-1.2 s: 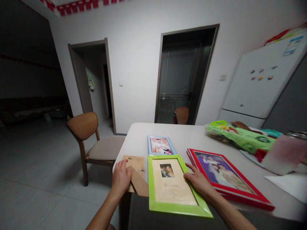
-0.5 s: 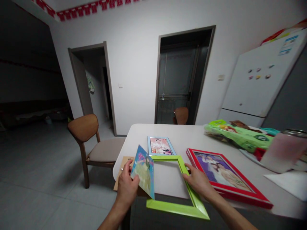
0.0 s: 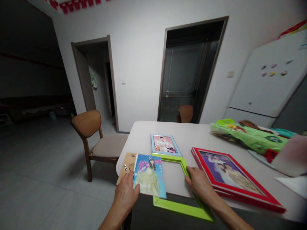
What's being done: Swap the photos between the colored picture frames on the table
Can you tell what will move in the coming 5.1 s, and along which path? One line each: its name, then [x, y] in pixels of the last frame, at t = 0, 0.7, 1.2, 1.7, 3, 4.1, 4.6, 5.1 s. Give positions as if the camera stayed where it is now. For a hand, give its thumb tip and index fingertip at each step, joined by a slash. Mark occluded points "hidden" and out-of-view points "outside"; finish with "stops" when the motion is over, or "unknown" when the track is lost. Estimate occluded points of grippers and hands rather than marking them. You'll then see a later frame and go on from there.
lime green picture frame: [177, 185] [179, 185] [179, 185] [179, 185] [179, 185] [174, 180] stops
photo of woman in green dress with cream back: [150, 176] [152, 160] [179, 175] [176, 178] [176, 180] hidden hidden hidden
larger brown backing board with stand: [129, 169] [129, 169] [129, 169] [129, 169] [137, 167] [177, 179] stops
left hand: [136, 184]/[134, 172] [149, 178]/[153, 165] [160, 176]/[155, 164] [167, 198]/[161, 178] [125, 182]/[128, 170] [178, 217]/[171, 191] [175, 213]/[169, 184] [172, 209]/[167, 186]
right hand: [187, 175]/[185, 169] [161, 157]/[158, 155] [188, 166]/[181, 159] [183, 167]/[176, 163] [137, 181]/[137, 168] [186, 178]/[181, 173] [186, 173]/[181, 174] [183, 182]/[178, 180]

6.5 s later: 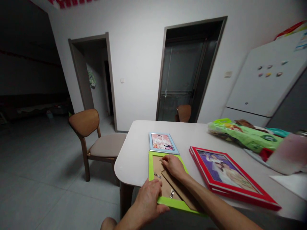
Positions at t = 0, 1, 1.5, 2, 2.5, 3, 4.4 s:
lime green picture frame: [172, 181] [171, 180] [174, 183] [191, 162] [226, 165] [228, 169] [228, 169]
light blue picture frame: [163, 142] [163, 142] [163, 142] [163, 142] [163, 142] [164, 142] [165, 172]
photo of woman in green dress with cream back: hidden hidden hidden [194, 158] [226, 164] [226, 168] [226, 168]
larger brown backing board with stand: [169, 179] [171, 177] [174, 181] [189, 162] hidden hidden hidden
left hand: [169, 213]/[164, 190] [169, 215]/[166, 189] [179, 219]/[180, 197] [205, 174]/[192, 162] [216, 176]/[209, 160] [176, 159]/[171, 149] [154, 192]/[148, 178]
right hand: [162, 160]/[161, 161] [183, 201]/[173, 202] [195, 184]/[187, 173] [202, 174]/[196, 162] [250, 167]/[245, 160] unknown

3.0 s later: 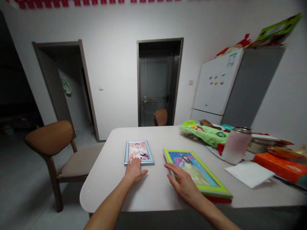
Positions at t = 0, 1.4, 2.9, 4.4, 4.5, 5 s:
light blue picture frame: [139, 152] [135, 188] [134, 193] [133, 198] [133, 198] [139, 186]
pink portrait photo with cream back: [139, 151] hidden hidden hidden hidden [139, 183]
smaller brown backing board with stand: hidden [126, 193] [125, 196] [119, 188] [109, 188] [93, 194]
left hand: [148, 170]/[144, 159] [121, 218]/[117, 201] [131, 227]/[128, 209] [126, 201]/[123, 183] [117, 190]/[117, 178] [91, 196]/[92, 185]

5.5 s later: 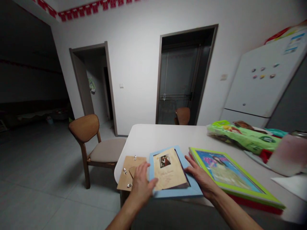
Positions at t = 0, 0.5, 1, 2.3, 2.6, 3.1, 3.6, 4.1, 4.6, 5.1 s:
light blue picture frame: [172, 171] [170, 176] [169, 178] [171, 179] [171, 179] [171, 179] [171, 179] [175, 179] [167, 176] [167, 177]
pink portrait photo with cream back: [169, 169] [147, 164] [147, 173] [171, 174] [170, 173] [164, 174] [170, 176] hidden hidden hidden
smaller brown backing board with stand: [132, 172] [132, 172] [132, 172] [132, 172] [132, 172] [131, 173] [135, 170] [172, 177] [168, 175] [166, 175]
left hand: [151, 178]/[149, 165] [140, 169]/[139, 160] [136, 183]/[134, 176] [162, 192]/[160, 177] [162, 195]/[163, 185] [144, 199]/[146, 178] [128, 186]/[132, 175] [172, 198]/[169, 185] [171, 204]/[164, 181] [169, 205]/[164, 182]
right hand: [183, 169]/[184, 157] [185, 172]/[185, 162] [181, 175]/[179, 166] [181, 168]/[175, 163] [178, 166]/[175, 161] [165, 172]/[163, 166] [144, 187]/[140, 172] [188, 193]/[180, 181] [181, 188]/[175, 179] [178, 174]/[176, 171]

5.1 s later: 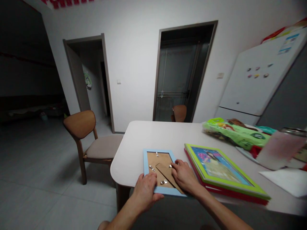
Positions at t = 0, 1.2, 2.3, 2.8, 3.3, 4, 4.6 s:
lime green picture frame: [219, 167] [219, 167] [219, 167] [219, 167] [219, 167] [215, 182] [168, 155]
light blue picture frame: [162, 171] [160, 171] [161, 174] [162, 170] [195, 143] [224, 156] [174, 137]
pink portrait photo with cream back: hidden hidden hidden hidden [194, 141] [224, 156] [173, 137]
red picture frame with purple photo: [223, 190] [223, 190] [223, 190] [223, 190] [223, 190] [210, 189] [167, 160]
red picture frame: [224, 194] [224, 194] [224, 194] [224, 194] [230, 193] [237, 191] [175, 157]
left hand: [163, 198]/[159, 177] [161, 199]/[158, 182] [159, 205]/[155, 181] [162, 194]/[165, 179] [191, 151]/[177, 141] [213, 167]/[198, 156] [162, 140]/[160, 140]
right hand: [173, 168]/[171, 166] [162, 177]/[155, 175] [155, 155]/[156, 158] [177, 154]/[173, 153] [209, 154]/[206, 144] [245, 160]/[240, 158] [183, 144]/[181, 140]

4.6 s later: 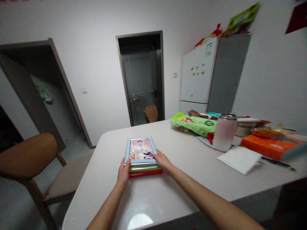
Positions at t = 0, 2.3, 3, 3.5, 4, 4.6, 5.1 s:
lime green picture frame: [143, 167] [130, 151] stops
light blue picture frame: [141, 149] [135, 157] [151, 203] [144, 202] [144, 200] [140, 199] [141, 199]
pink portrait photo with cream back: [141, 149] [137, 154] hidden hidden hidden hidden hidden
smaller brown backing board with stand: hidden hidden [151, 203] [143, 200] [142, 197] [138, 197] [139, 197]
red picture frame with purple photo: [145, 172] [132, 166] stops
right hand: [152, 155]/[150, 150] [137, 173]/[137, 159] [168, 197]/[160, 194] [157, 187]/[155, 182] [154, 185]/[150, 181] [127, 204]/[126, 206] [127, 197]/[127, 198]

